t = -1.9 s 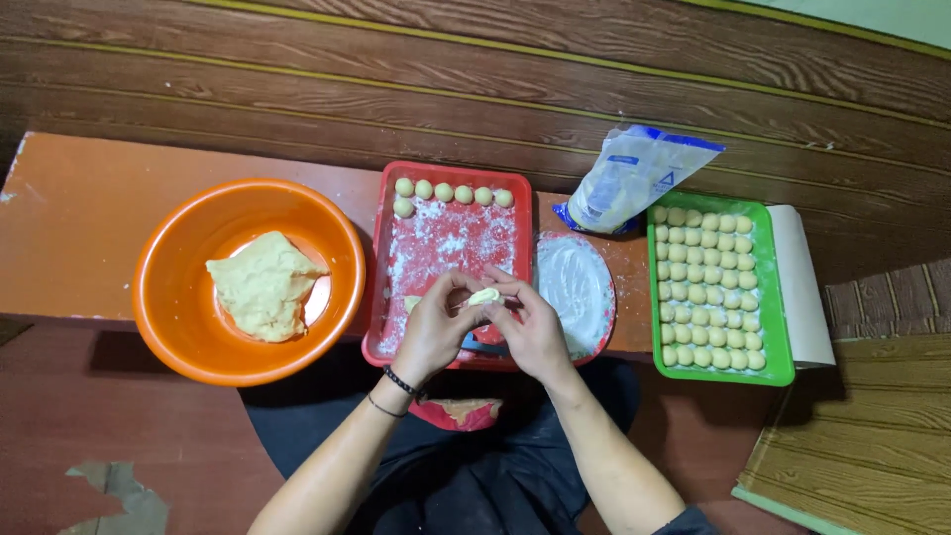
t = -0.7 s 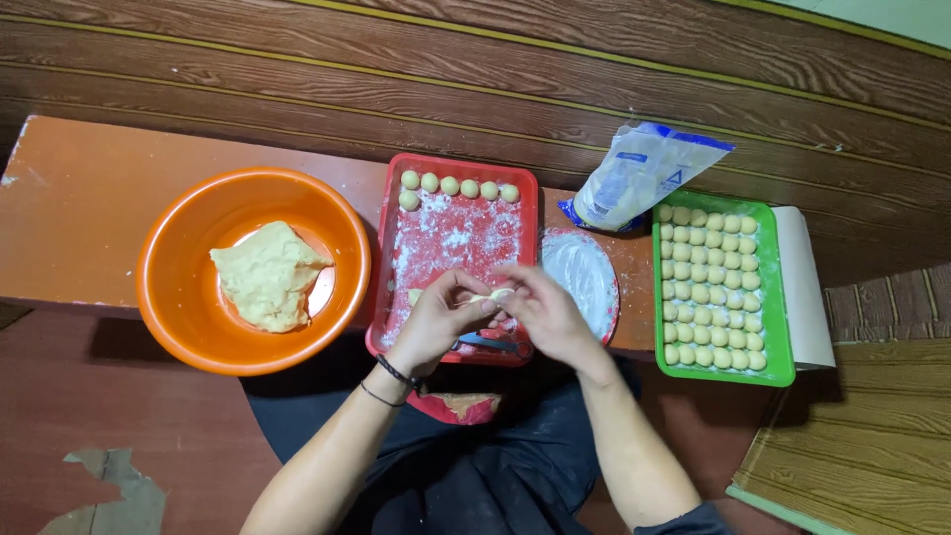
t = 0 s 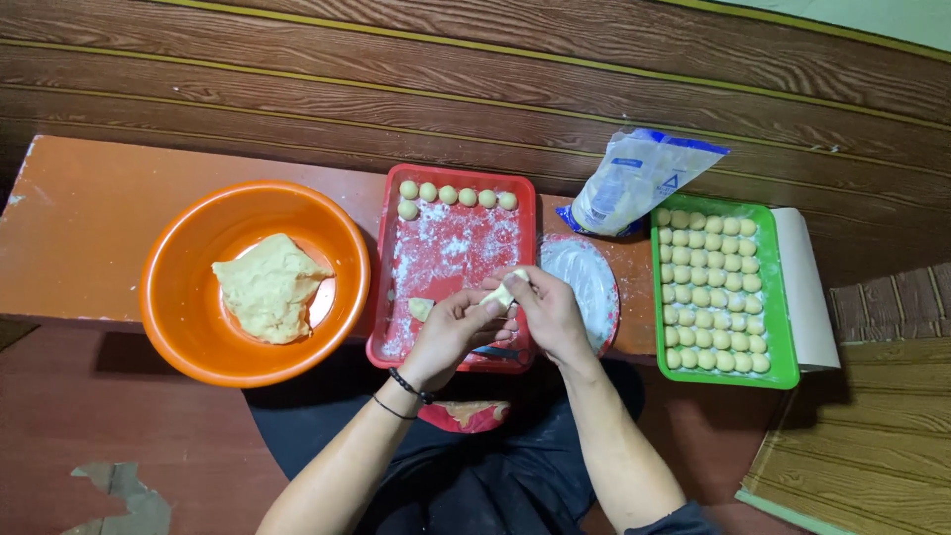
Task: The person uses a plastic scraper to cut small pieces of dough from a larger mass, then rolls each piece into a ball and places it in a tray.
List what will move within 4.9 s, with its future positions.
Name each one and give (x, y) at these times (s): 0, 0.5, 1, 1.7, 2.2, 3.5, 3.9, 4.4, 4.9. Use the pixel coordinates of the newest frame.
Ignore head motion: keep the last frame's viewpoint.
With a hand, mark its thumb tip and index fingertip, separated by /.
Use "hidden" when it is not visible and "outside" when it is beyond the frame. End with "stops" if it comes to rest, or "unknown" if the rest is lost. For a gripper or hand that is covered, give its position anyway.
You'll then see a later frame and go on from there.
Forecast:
left hand: (501, 301)/(502, 302) (482, 282)/(492, 289) (490, 289)/(485, 283) (476, 277)/(481, 278) (486, 282)/(487, 267) (469, 263)/(499, 271) (498, 246)/(522, 273) (457, 271)/(496, 189) (487, 283)/(500, 272)
right hand: (505, 277)/(493, 268) (480, 319)/(470, 267) (501, 283)/(493, 268) (491, 278)/(493, 257) (492, 291)/(493, 271) (478, 302)/(469, 286) (498, 261)/(511, 205) (453, 336)/(468, 229) (480, 289)/(491, 210)

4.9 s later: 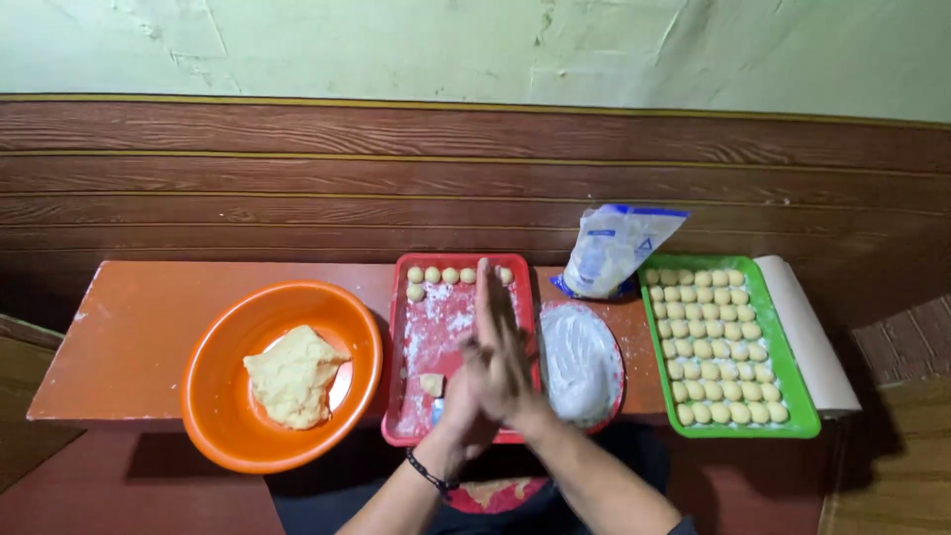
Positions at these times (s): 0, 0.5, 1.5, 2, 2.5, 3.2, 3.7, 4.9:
left hand: (479, 352)/(490, 341) (455, 341)/(487, 327) (435, 345)/(498, 331) (453, 354)/(485, 332) (486, 358)/(508, 347) (466, 345)/(490, 330) (462, 344)/(498, 334) (448, 348)/(471, 338)
right hand: (464, 354)/(468, 287) (445, 377)/(450, 315) (421, 425)/(412, 360) (448, 381)/(446, 312) (480, 341)/(488, 283) (449, 362)/(455, 302) (444, 363)/(452, 302) (446, 385)/(440, 328)

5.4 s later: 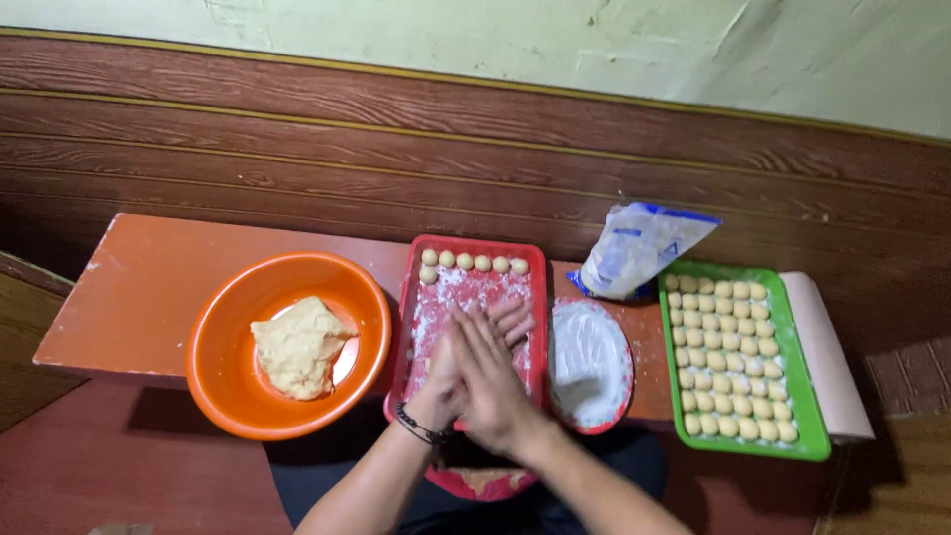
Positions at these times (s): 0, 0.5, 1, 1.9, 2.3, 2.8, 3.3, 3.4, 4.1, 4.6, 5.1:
left hand: (482, 335)/(519, 322) (484, 343)/(486, 305) (499, 342)/(519, 342) (487, 334)/(514, 319) (476, 323)/(467, 318) (475, 331)/(517, 303) (464, 324)/(508, 313) (462, 320)/(500, 308) (502, 358)/(518, 332) (480, 341)/(493, 331) (477, 349)/(469, 318)
right hand: (462, 372)/(458, 310) (512, 317)/(523, 273) (459, 357)/(469, 290) (462, 366)/(464, 311) (422, 373)/(425, 302) (480, 344)/(471, 287) (458, 369)/(465, 311) (445, 388)/(442, 328) (437, 386)/(440, 334) (450, 391)/(457, 328) (423, 385)/(433, 335)

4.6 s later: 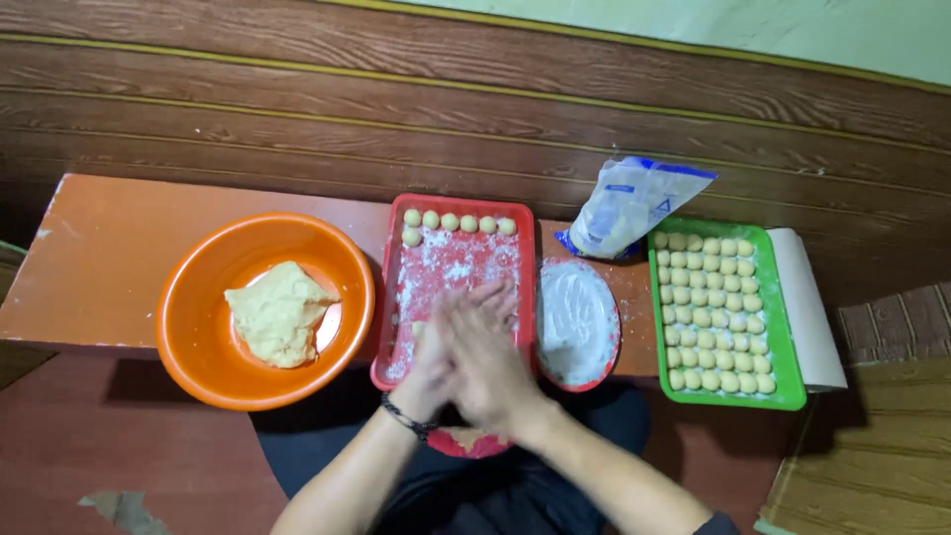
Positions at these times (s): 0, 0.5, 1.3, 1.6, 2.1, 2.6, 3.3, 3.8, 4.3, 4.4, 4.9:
left hand: (471, 312)/(484, 302) (467, 320)/(458, 288) (471, 292)/(492, 270) (465, 294)/(488, 278) (476, 314)/(502, 302) (424, 297)/(477, 280) (448, 307)/(473, 301) (418, 279)/(448, 266) (428, 292)/(458, 279) (425, 307)/(445, 292) (446, 282)/(486, 290)
right hand: (441, 366)/(447, 300) (413, 360)/(421, 307) (448, 330)/(458, 265) (437, 379)/(427, 304) (452, 328)/(437, 285) (437, 338)/(436, 287) (438, 314)/(432, 265) (446, 312)/(446, 269) (450, 322)/(444, 276) (445, 323)/(445, 272) (456, 309)/(465, 251)

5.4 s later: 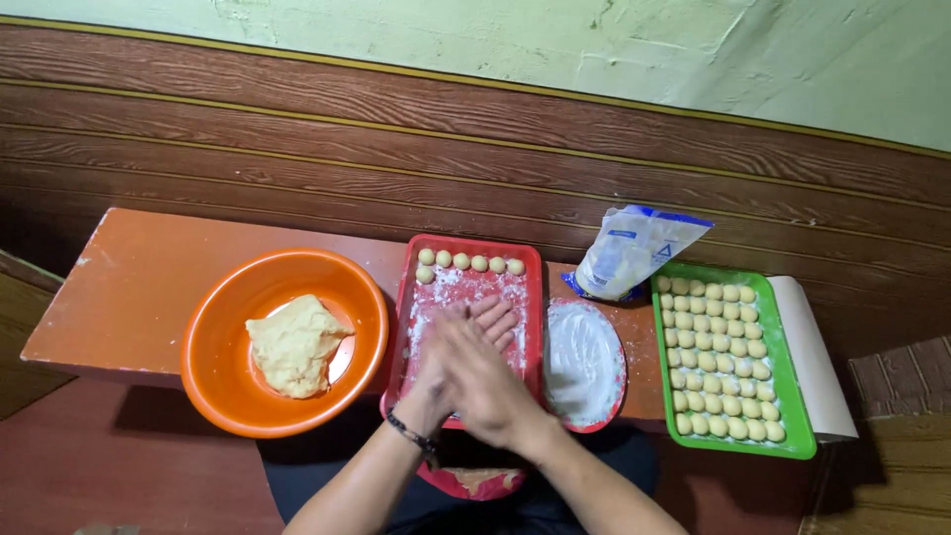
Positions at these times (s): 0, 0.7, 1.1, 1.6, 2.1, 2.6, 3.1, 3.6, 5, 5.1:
pale yellow dough piece: hidden hidden hidden hidden (489, 334) (483, 341) (476, 347) (462, 343) (441, 277) (440, 277)
left hand: (446, 322)/(474, 308) (470, 316)/(501, 317) (475, 335)/(506, 322) (468, 337)/(501, 335) (487, 321)/(504, 306) (482, 335)/(517, 342) (476, 310)/(499, 305) (456, 308)/(478, 287) (398, 319)/(410, 312) (398, 318)/(409, 312)
right hand: (445, 379)/(435, 319) (444, 368)/(443, 326) (461, 357)/(464, 302) (442, 374)/(460, 317) (533, 294)/(514, 266) (450, 362)/(452, 307) (536, 304)/(517, 303) (480, 362)/(473, 319) (441, 288)/(436, 269) (439, 288)/(436, 269)

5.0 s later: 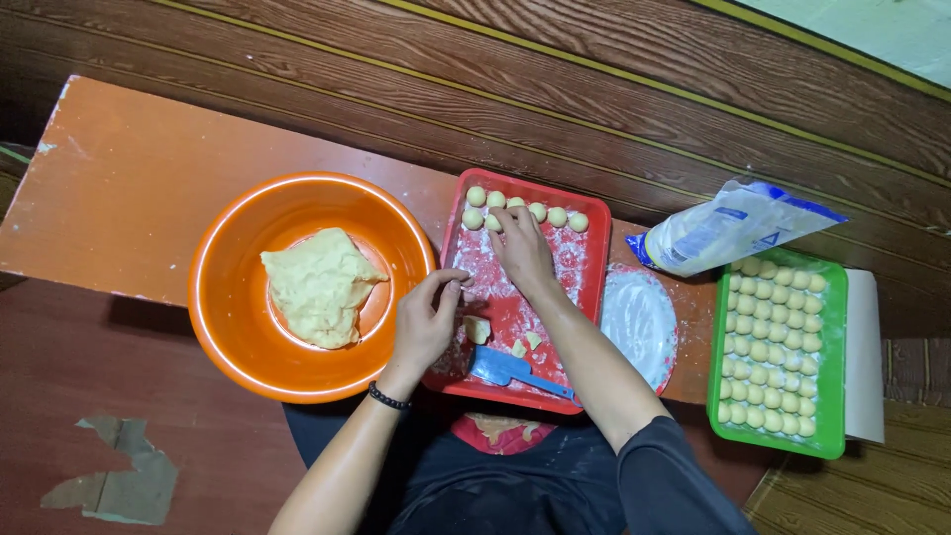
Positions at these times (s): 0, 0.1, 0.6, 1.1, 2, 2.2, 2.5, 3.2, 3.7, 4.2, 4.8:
pale yellow dough piece: (477, 328) (477, 328) hidden hidden (517, 332) (480, 299) (499, 326) (544, 357) (503, 316) (529, 341) (562, 350)
tiny dough scrap: (533, 340) (533, 340) hidden hidden hidden (591, 341) (547, 349) (574, 350) (597, 350) hidden hidden
left hand: (459, 286)/(473, 278) (459, 285)/(472, 279) (510, 293)/(508, 281) (473, 311)/(472, 292) (549, 344)/(540, 332) (507, 300)/(514, 303) (521, 331)/(522, 316) (572, 378)/(560, 355) (523, 326)/(521, 310) (544, 355)/(539, 333) (576, 360)/(573, 345)
right hand: (491, 234)/(490, 212) (490, 234)/(491, 213) (536, 300)/(525, 278) (484, 348)/(485, 315) (541, 354)/(543, 336) (569, 340)/(572, 330) (547, 353)/(545, 344) (564, 377)/(564, 358) (594, 345)/(597, 326) (565, 376)/(561, 346) (585, 369)/(569, 324)

